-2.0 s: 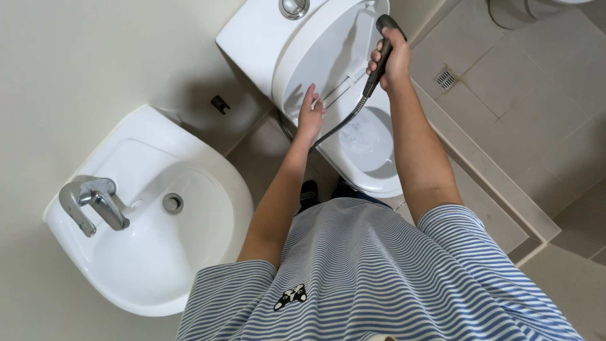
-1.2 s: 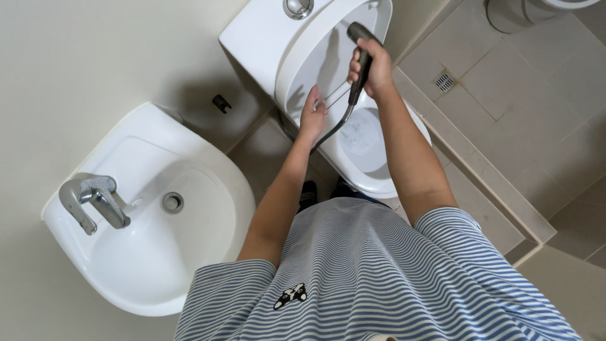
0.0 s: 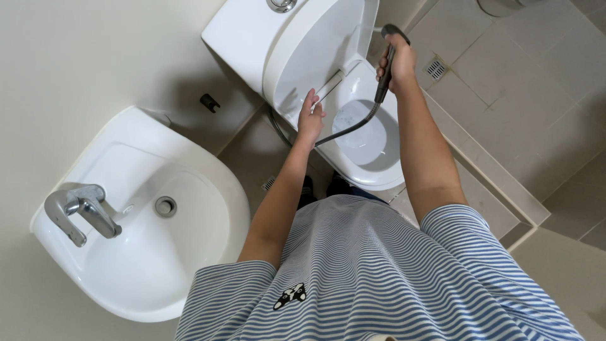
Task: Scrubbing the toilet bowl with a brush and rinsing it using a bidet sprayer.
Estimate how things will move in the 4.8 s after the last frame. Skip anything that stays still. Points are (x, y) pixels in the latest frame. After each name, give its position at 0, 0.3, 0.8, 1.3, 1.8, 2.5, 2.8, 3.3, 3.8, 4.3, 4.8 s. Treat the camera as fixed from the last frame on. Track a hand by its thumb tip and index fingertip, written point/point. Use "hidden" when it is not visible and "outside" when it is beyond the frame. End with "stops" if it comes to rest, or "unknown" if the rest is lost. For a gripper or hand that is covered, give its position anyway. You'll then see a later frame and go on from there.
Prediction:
dark gray bidet sprayer: (388, 61) (380, 92) (332, 70) (312, 61) (357, 69) (424, 145) (443, 167) (458, 174) (459, 173) (463, 175) (492, 164)
white toilet lid: (314, 49) (314, 49) (314, 49) (319, 30) (341, 45) (393, 99) (403, 111) (391, 117) (380, 121) stops
left hand: (320, 105)/(313, 90) (322, 106)/(315, 91) (311, 95)/(305, 80) (285, 61)/(277, 35) (320, 85)/(308, 55) (393, 140)/(396, 118) (407, 153)/(414, 135) (406, 175)/(416, 161) (402, 182)/(404, 170) (422, 174)/(422, 162) (435, 170)/(436, 157)
right hand: (390, 36)/(387, 50) (379, 69)/(378, 82) (321, 51)/(326, 66) (296, 44)/(305, 61) (350, 51)/(352, 67) (427, 126)/(422, 139) (447, 147)/(441, 159) (460, 155)/(456, 166) (458, 153)/(456, 165) (462, 155)/(460, 166) (496, 143)/(492, 155)

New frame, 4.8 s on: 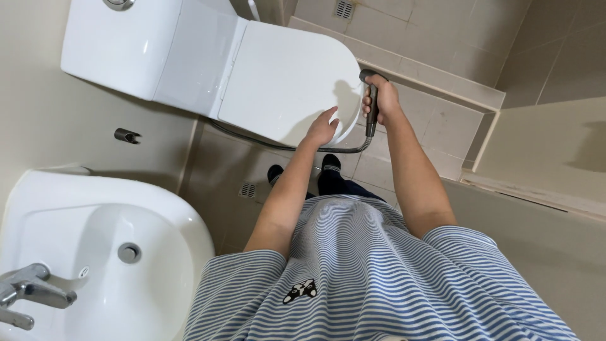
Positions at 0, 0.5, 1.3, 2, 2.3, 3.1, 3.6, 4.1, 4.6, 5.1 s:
dark gray bidet sprayer: (373, 100) (352, 88) (282, 88) (326, 76) (295, 67) (317, 67) (367, 97) (366, 114) (315, 93) (279, 68)
left hand: (337, 120)/(336, 106) (324, 114)/(325, 101) (261, 113)/(257, 99) (313, 131)/(317, 128) (297, 125)/(298, 133) (301, 124)/(299, 135) (338, 142)/(336, 142) (332, 128)/(332, 127) (306, 114)/(309, 112) (280, 105)/(285, 105)
right hand: (368, 78)/(370, 92) (344, 66)/(348, 78) (267, 67)/(275, 80) (321, 47)/(324, 63) (284, 40)/(290, 55) (311, 38)/(314, 54) (370, 71)/(370, 85) (367, 90)/(366, 104) (305, 69)/(310, 82) (263, 46)/(271, 58)

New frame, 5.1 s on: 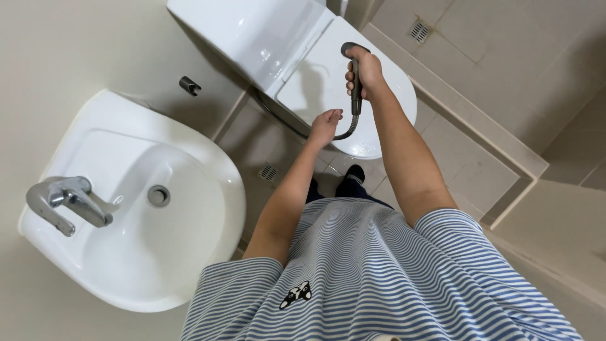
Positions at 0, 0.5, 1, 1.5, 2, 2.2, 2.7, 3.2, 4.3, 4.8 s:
dark gray bidet sprayer: (356, 76) (349, 65) (378, 40) (353, 62) (359, 94) (386, 104) (469, 142) (446, 150) (461, 107) (390, 70)
left hand: (338, 111)/(341, 112) (322, 100)/(324, 101) (324, 102)/(325, 103) (330, 103)/(331, 103) (331, 118)/(331, 118) (338, 124)/(338, 126) (377, 146)/(377, 145) (390, 149)/(390, 149) (378, 130)/(380, 130) (337, 121)/(339, 120)
right hand: (349, 51)/(352, 65) (337, 41)/(343, 55) (372, 12)/(374, 29) (341, 39)/(346, 54) (351, 71)/(356, 85) (382, 81)/(382, 94) (478, 120)/(473, 131) (452, 126)/(448, 138) (473, 83)/(466, 96) (389, 44)/(389, 58)

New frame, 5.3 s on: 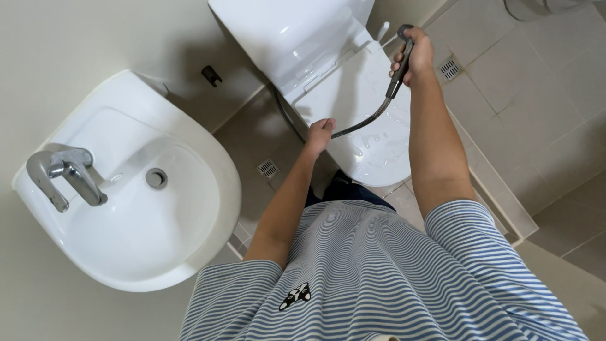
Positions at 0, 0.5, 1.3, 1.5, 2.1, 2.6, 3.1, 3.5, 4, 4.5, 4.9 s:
dark gray bidet sprayer: (403, 61) (418, 117) (383, 121) (353, 107) (411, 136) (441, 171) (415, 133) (401, 108) (398, 81) (409, 64) (397, 76)
left hand: (332, 122)/(334, 122) (336, 130)/(339, 131) (336, 125)/(340, 122) (327, 113)/(328, 105) (340, 124)/(340, 116) (356, 134)/(357, 127) (361, 134)/(367, 131) (358, 127)/(364, 125) (353, 106)/(358, 104) (354, 93)/(359, 91) (351, 95)/(356, 93)
right hand: (409, 30)/(404, 47) (427, 93)/(423, 105) (387, 97)/(384, 110) (352, 83)/(353, 97) (418, 112)/(414, 124) (457, 154)/(448, 162) (428, 111)/(421, 123) (407, 84)/(404, 97) (400, 54)/(398, 68) (413, 34)/(410, 50) (399, 46)/(397, 62)

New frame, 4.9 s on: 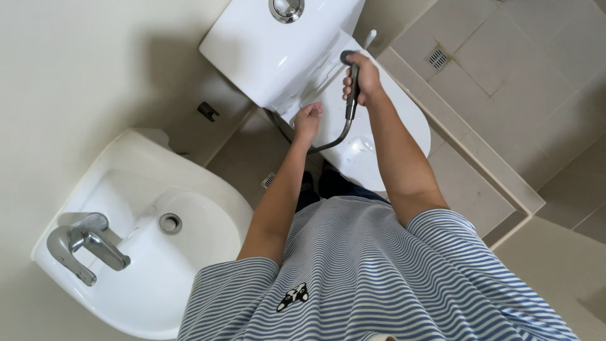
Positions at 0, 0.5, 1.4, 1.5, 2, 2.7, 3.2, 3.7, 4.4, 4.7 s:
dark gray bidet sprayer: (353, 83) (366, 78) (357, 84) (358, 84) (356, 83) (358, 83) (359, 83) (358, 83) (357, 78) (356, 76)
left hand: (315, 107)/(320, 104) (310, 113)/(315, 110) (308, 115)/(312, 112) stops
right hand: (350, 55)/(351, 70) (364, 50)/(365, 65) (354, 58)/(356, 72) (355, 59)/(356, 73) (354, 57)/(354, 71) (354, 58)/(356, 72) (355, 58)/(357, 72) (353, 58)/(356, 71) (353, 52)/(355, 66) (352, 51)/(354, 65)

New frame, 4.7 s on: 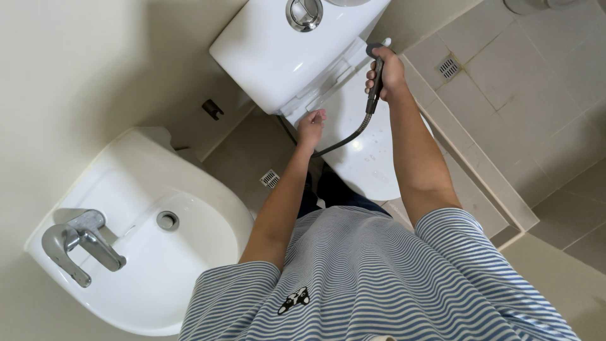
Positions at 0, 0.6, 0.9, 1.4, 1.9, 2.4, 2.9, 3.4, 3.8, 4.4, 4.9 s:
dark gray bidet sprayer: (377, 77) (386, 72) (375, 77) (376, 73) (373, 72) (369, 73) (360, 79) (345, 98) (346, 97) (369, 100) (373, 98)
right hand: (376, 50)/(376, 65) (387, 45)/(386, 59) (374, 51)/(374, 65) (374, 47)/(375, 62) (369, 46)/(370, 61) (365, 48)/(367, 63) (356, 54)/(357, 69) (340, 77)/(342, 92) (342, 75)/(342, 92) (371, 76)/(369, 90) (375, 75)/(373, 89)

